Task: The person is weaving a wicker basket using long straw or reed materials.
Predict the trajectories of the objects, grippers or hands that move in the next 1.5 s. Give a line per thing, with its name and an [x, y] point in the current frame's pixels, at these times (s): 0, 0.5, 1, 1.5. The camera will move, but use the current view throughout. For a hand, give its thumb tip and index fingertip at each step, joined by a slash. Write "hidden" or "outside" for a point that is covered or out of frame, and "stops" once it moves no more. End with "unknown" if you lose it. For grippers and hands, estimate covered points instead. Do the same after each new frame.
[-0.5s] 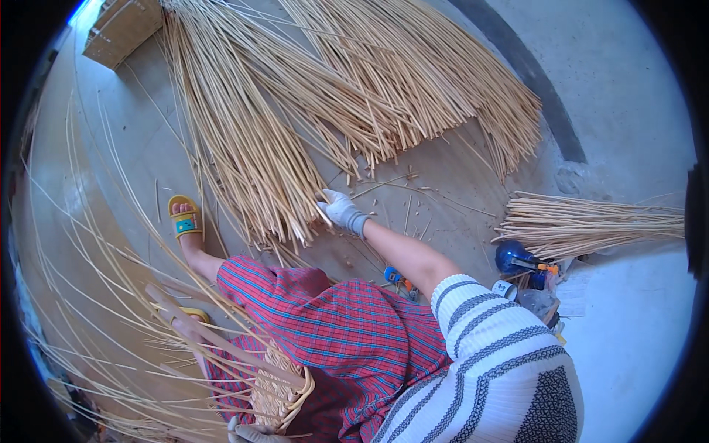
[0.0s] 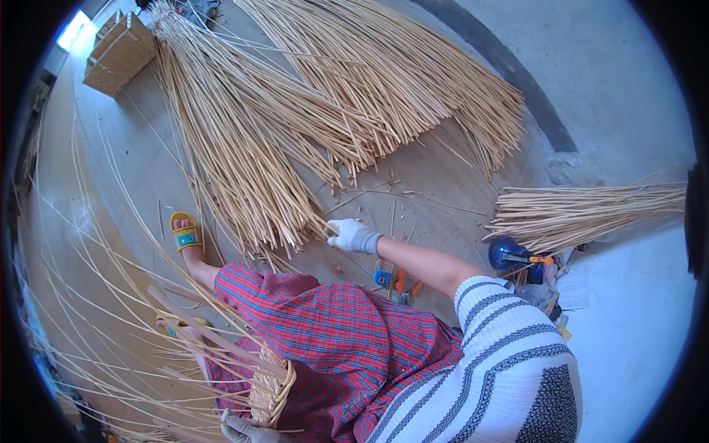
single long reed: [282, 177] [283, 116] hidden hidden
right hand: [328, 242]/[330, 230] [341, 164]/[330, 148] [288, 212]/[289, 189] [302, 207]/[304, 196]

